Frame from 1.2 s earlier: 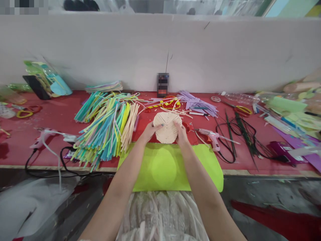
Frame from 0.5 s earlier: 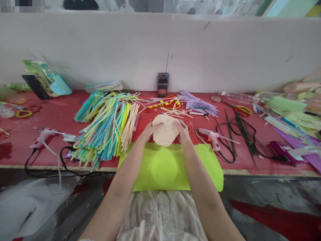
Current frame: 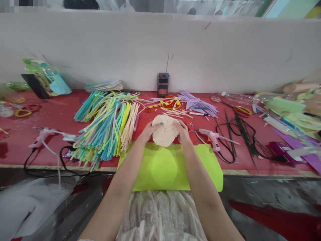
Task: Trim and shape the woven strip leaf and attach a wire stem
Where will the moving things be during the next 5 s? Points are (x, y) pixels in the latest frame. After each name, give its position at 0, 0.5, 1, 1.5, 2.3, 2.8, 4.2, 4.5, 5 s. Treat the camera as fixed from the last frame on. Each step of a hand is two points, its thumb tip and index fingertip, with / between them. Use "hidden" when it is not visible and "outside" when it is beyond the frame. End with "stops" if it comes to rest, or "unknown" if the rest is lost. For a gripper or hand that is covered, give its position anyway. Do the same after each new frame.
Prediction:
woven strip leaf, cream on one side and lilac on the other: (165, 130) (161, 121) (171, 112) (159, 113) (166, 127) (165, 127) (165, 129) (164, 127) (160, 122)
left hand: (162, 126)/(162, 122) (157, 119)/(155, 116) (152, 116)/(151, 110) (162, 121)/(160, 115) (163, 124)/(163, 122) (163, 125)/(162, 120) (163, 123)/(162, 121) (162, 122)/(160, 120) (150, 115)/(153, 116)
right hand: (175, 122)/(173, 121) (172, 123)/(169, 121) (177, 121)/(177, 119) (164, 129)/(163, 126) (179, 120)/(177, 120) (177, 120)/(175, 121) (173, 123)/(173, 121) (172, 123)/(171, 122) (167, 125)/(166, 124)

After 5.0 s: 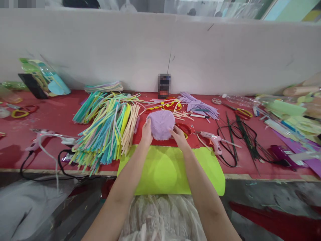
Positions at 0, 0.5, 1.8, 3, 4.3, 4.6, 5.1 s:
woven strip leaf, cream on one side and lilac on the other: (161, 125) (160, 118) (153, 115) (153, 113) (148, 111) (148, 111) (151, 113)
scissors with yellow and red handles: (181, 129) (181, 129) (176, 130) (179, 134) (171, 128) stops
left hand: (151, 118)/(154, 118) (159, 122)/(158, 118) (155, 120)/(150, 113) (156, 120)/(150, 113) (150, 117)/(148, 112) (150, 116)/(149, 111) (153, 118)/(150, 112)
right hand: (169, 128)/(168, 126) (183, 127)/(181, 121) (172, 128)/(167, 133) (170, 132)/(171, 129) (164, 128)/(165, 132) (162, 130)/(163, 133) (164, 129)/(164, 133)

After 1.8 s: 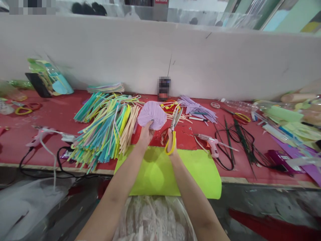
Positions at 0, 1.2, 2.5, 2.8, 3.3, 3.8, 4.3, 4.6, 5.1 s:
scissors with yellow and red handles: (173, 131) (175, 134) (168, 128) stops
left hand: (154, 121)/(149, 114) (154, 121)/(149, 114) (148, 118)/(147, 113) (149, 117)/(148, 112) (151, 119)/(149, 113) (151, 119)/(149, 114) unknown
right hand: (169, 129)/(165, 134) (168, 132)/(169, 130) (162, 129)/(163, 133) (160, 130)/(161, 134) (162, 129)/(162, 134) stops

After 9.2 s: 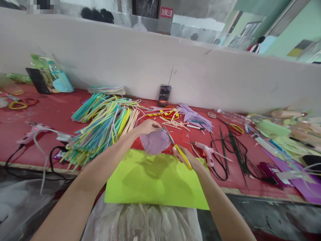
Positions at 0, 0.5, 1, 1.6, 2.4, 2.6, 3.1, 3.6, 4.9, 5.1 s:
scissors with yellow and red handles: hidden (175, 145) (177, 144) (176, 129) stops
left hand: (161, 130)/(162, 131) (161, 131)/(161, 131) (161, 130)/(161, 130) (156, 131)/(155, 132) (153, 132)/(153, 129) (154, 133)/(155, 129) (155, 133)/(157, 128) (154, 132)/(156, 130) (154, 132)/(155, 131) (154, 132)/(154, 133)

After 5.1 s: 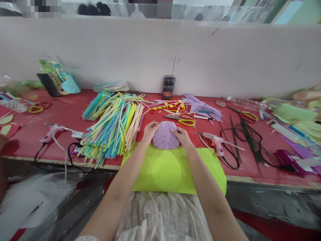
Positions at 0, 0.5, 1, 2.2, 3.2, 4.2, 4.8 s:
left hand: (160, 125)/(160, 126) (158, 123)/(159, 126) (159, 124)/(158, 127) (162, 126)/(162, 120) (164, 128)/(164, 126) (163, 128)/(164, 126) (160, 125)/(160, 123)
right hand: (171, 130)/(171, 132) (171, 130)/(172, 133) (171, 130)/(172, 133) (173, 129)/(172, 128) (175, 127)/(172, 125) (182, 124)/(173, 125) (177, 125)/(178, 133)

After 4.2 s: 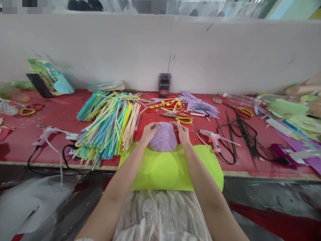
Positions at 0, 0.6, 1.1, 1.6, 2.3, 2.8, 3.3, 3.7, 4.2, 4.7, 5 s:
woven strip leaf, cream on one side and lilac on the other: (164, 137) (163, 134) (164, 135) (165, 134) (174, 121) (162, 121) (165, 122) (165, 122) (164, 126) stops
left hand: (160, 126)/(161, 125) (157, 124)/(157, 122) (159, 124)/(159, 123) (152, 119)/(161, 121) (148, 118)/(155, 119) (153, 123)/(151, 117) (159, 125)/(159, 121) (160, 125)/(159, 121) (159, 126)/(156, 121) (156, 128)/(154, 119) (156, 128)/(154, 120)
right hand: (178, 122)/(170, 124) (174, 123)/(175, 131) (174, 124)/(174, 130) (174, 124)/(175, 129) (182, 122)/(183, 121) (173, 127)/(173, 121) (172, 125)/(171, 122) (172, 125)/(171, 123) (172, 126)/(174, 123) stops

